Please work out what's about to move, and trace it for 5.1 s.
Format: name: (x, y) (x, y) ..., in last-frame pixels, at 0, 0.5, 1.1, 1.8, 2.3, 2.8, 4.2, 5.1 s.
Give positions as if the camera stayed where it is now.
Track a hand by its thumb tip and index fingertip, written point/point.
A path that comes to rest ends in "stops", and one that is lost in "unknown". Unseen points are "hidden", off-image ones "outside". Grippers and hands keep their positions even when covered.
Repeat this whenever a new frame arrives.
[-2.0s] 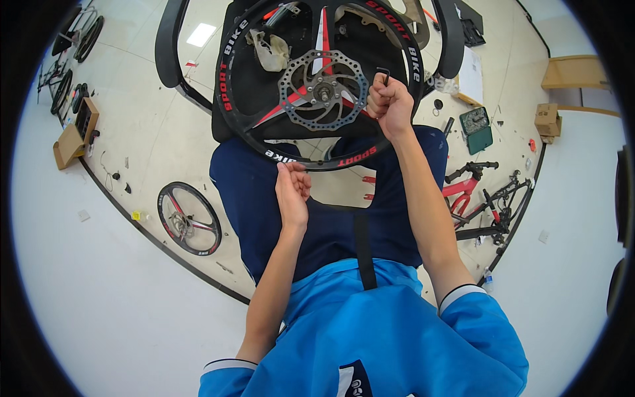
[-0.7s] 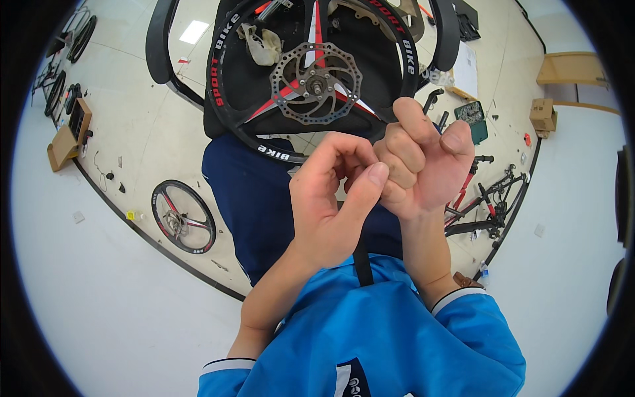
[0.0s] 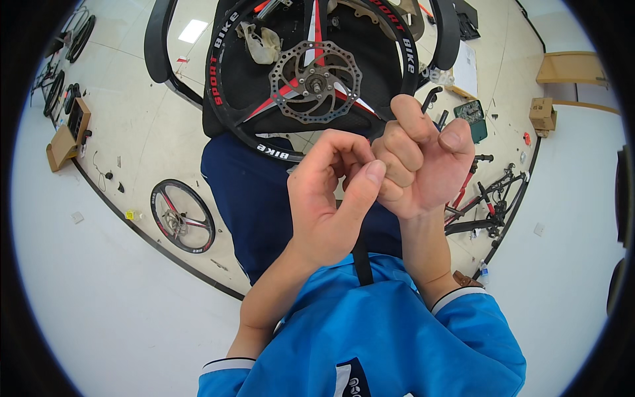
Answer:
small black hex wrench: (428, 103) (426, 102) (438, 104) (354, 95) (324, 70) (319, 66) (330, 72) (386, 91)
left hand: (378, 168)/(369, 158) (380, 170)/(362, 155) (383, 177)/(358, 151) (304, 110)/(307, 119) (296, 50)/(290, 59) (300, 50)/(292, 61) (303, 54)/(296, 70) (299, 45)/(293, 63)

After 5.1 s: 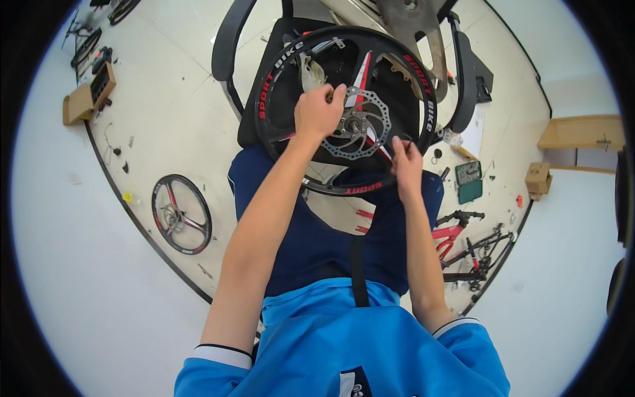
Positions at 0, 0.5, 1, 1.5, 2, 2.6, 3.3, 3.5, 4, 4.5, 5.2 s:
black three-spoke bike wheel with brake disc: (354, 124) (346, 121) (352, 117) (357, 121) (356, 121) (356, 120) (354, 123) (353, 121) (341, 115) stops
small black hex wrench: (403, 142) (390, 118) (375, 93) (370, 125) (368, 125) (368, 123) (374, 134) (372, 131) (368, 123) (366, 126) (365, 130)
left hand: (342, 87)/(331, 101) (378, 108)/(354, 95) (317, 92)/(329, 112) (362, 87)/(340, 92) (363, 87)/(343, 92) (363, 87)/(341, 93) (365, 89)/(342, 93) (364, 84)/(342, 95) (312, 83)/(316, 103) stops
right hand: (394, 137)/(393, 146) (353, 144)/(356, 157) (367, 96)/(378, 96) (370, 135)/(381, 132) (369, 134)/(381, 130) (369, 130)/(380, 128) (375, 137)/(388, 145) (400, 116)/(411, 128) (377, 129)/(385, 135) (370, 131)/(380, 133) (368, 136)/(374, 141)

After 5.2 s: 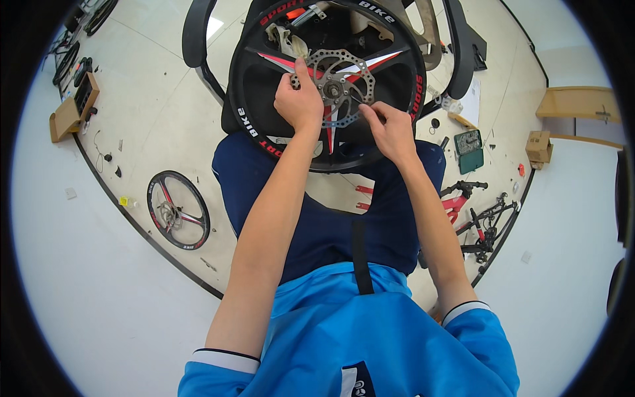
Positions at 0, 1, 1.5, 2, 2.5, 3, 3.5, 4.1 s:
small black hex wrench: (358, 101) (352, 105) (359, 97) (359, 101) (353, 103) (349, 104) (362, 107) (347, 108)
right hand: (362, 108)/(369, 113) (357, 110)/(363, 124) (365, 104)/(373, 117) (362, 108)/(369, 116) (358, 109)/(364, 120) (354, 109)/(357, 125) (366, 114)/(371, 132) (346, 116)/(348, 136)

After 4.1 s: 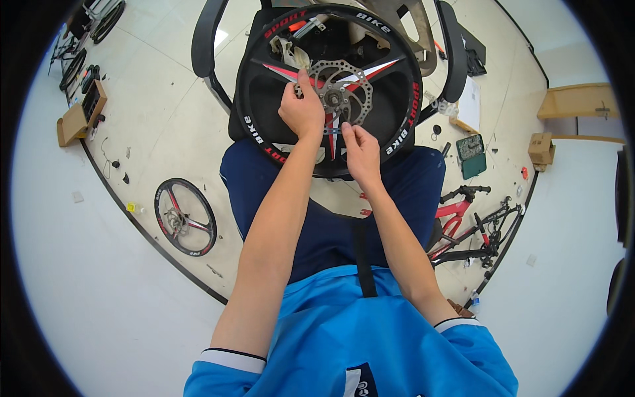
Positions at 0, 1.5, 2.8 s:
right hand: (346, 123)/(349, 142) (349, 117)/(348, 136) (358, 115)/(369, 130)

